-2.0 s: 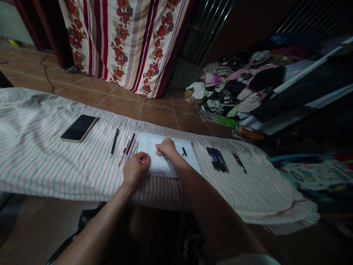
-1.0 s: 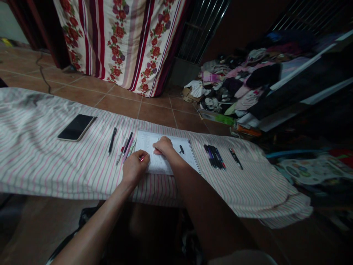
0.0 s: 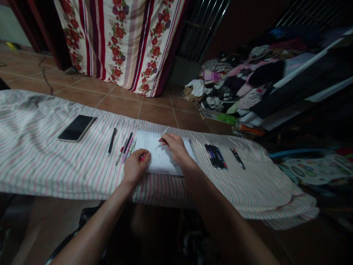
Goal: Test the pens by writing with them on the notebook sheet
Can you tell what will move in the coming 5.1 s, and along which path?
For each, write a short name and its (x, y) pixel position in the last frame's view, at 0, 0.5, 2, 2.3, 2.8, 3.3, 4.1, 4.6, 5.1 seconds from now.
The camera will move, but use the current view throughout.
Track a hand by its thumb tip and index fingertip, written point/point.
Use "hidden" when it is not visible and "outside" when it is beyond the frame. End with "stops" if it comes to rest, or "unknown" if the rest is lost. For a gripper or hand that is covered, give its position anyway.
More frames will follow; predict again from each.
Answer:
thin white ink refill: (163, 135) (169, 134) (171, 135) (170, 137) (170, 136) (173, 138) (163, 145) (166, 145) (165, 147)
left hand: (149, 154)/(150, 156) (155, 153)/(156, 152) (158, 152)/(158, 152) (159, 152)/(159, 152) (158, 153)/(160, 154) (160, 153)/(161, 154) (159, 153)/(161, 150) (162, 155)/(164, 154) (162, 156)/(163, 152)
right hand: (163, 137)/(161, 140) (166, 137)/(167, 140) (167, 137)/(169, 141) (167, 138)/(168, 142) (165, 142)/(164, 141) (168, 143)/(166, 142) (160, 152)/(156, 148) (166, 141)/(163, 141) (164, 144)/(162, 144)

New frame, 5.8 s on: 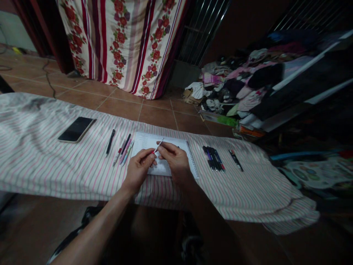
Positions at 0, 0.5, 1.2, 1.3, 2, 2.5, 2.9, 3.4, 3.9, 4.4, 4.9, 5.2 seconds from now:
pink pen grip section: (151, 155) (154, 156) (158, 156) (158, 156) (158, 155) (165, 154) (169, 154) (171, 158) stops
thin white ink refill: (158, 146) (159, 148) (163, 148) (162, 148) (163, 145) (169, 146) (172, 147) (176, 150) (176, 152) stops
black pen barrel: (180, 149) (180, 149) (180, 149) (180, 149) (180, 149) (181, 153) (183, 152) (188, 140) (187, 141) (185, 142) (184, 143) (182, 145)
left hand: (156, 155)/(157, 151) (156, 157)/(158, 152) (160, 158)/(161, 155) (161, 159)/(161, 155) (162, 154)/(161, 154) (167, 154)/(166, 154) (170, 154)/(170, 155) (174, 157)/(172, 158) stops
right hand: (159, 147)/(157, 143) (159, 148)/(157, 148) (161, 150)/(159, 152) (162, 150)/(159, 152) (172, 151)/(170, 147) (180, 149)/(180, 150) (181, 150)/(182, 149) (190, 139)/(189, 139) (189, 140)/(189, 138) (187, 141)/(186, 139) (185, 142)/(185, 140) (183, 144)/(182, 141)

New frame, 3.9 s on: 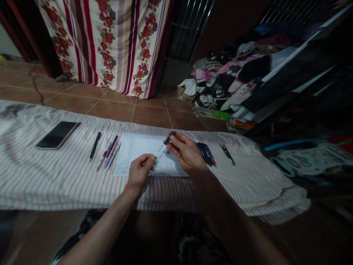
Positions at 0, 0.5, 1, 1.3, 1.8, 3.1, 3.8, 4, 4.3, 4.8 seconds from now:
black pen barrel: (169, 138) (167, 139) (166, 140) (164, 142) (159, 146) (159, 148) stops
right hand: (170, 137)/(171, 135) (168, 138)/(169, 136) (167, 140)/(168, 137) (164, 141)/(165, 138) (159, 145)/(160, 142) (159, 148)/(159, 145) (157, 148)/(158, 145) (156, 149)/(158, 146) (155, 149)/(157, 146) (154, 151)/(158, 149)

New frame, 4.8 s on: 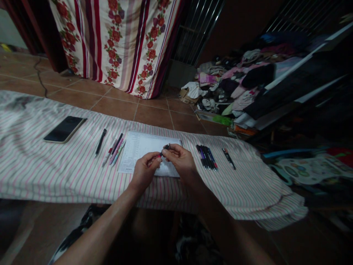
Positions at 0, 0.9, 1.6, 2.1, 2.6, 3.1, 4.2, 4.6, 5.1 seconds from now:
pink pen grip section: (159, 157) (152, 164) (160, 158) (161, 159) (162, 159) (160, 158) (160, 158) (161, 158) (163, 159)
right hand: (162, 151)/(165, 149) (159, 149)/(169, 157) (166, 152)/(164, 147) (168, 153)/(165, 148) (166, 152)/(169, 153) (169, 153)/(167, 147) (167, 152)/(166, 147) (168, 152)/(166, 149) (166, 151)/(169, 154)

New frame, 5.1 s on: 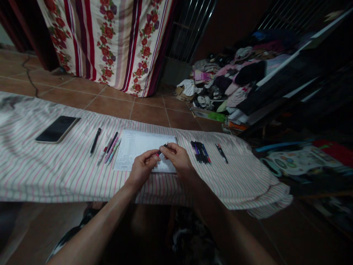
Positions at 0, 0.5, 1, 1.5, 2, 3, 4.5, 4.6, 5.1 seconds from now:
right hand: (160, 147)/(163, 150) (161, 149)/(159, 145) (160, 149)/(161, 149) (162, 148)/(160, 143) (161, 147)/(160, 144) (159, 145)/(161, 147) (159, 146)/(162, 150) (159, 146)/(162, 151) (161, 148)/(159, 144)

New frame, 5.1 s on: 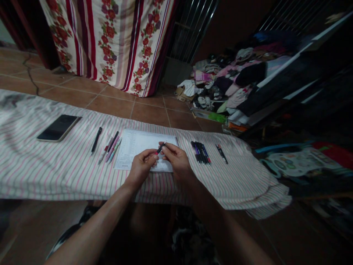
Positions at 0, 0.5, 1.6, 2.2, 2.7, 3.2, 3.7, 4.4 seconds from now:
pink pen grip section: (156, 154) (155, 153) (156, 153) (157, 153) (156, 153) (152, 153) (162, 162) outside
black pen barrel: (162, 147) (161, 148) (161, 147) (162, 148) (161, 147) (156, 146) (168, 155) hidden
left hand: (159, 156)/(159, 152) (160, 156)/(159, 151) (160, 155)/(158, 152) (160, 156)/(159, 152) (160, 156)/(158, 152) (157, 154)/(155, 150) (166, 164)/(165, 159) unknown
right hand: (162, 147)/(160, 144) (160, 146)/(161, 147) (161, 147)/(161, 147) (161, 149)/(159, 146) (159, 147)/(159, 148) (161, 147)/(159, 144) (167, 157)/(164, 153) unknown

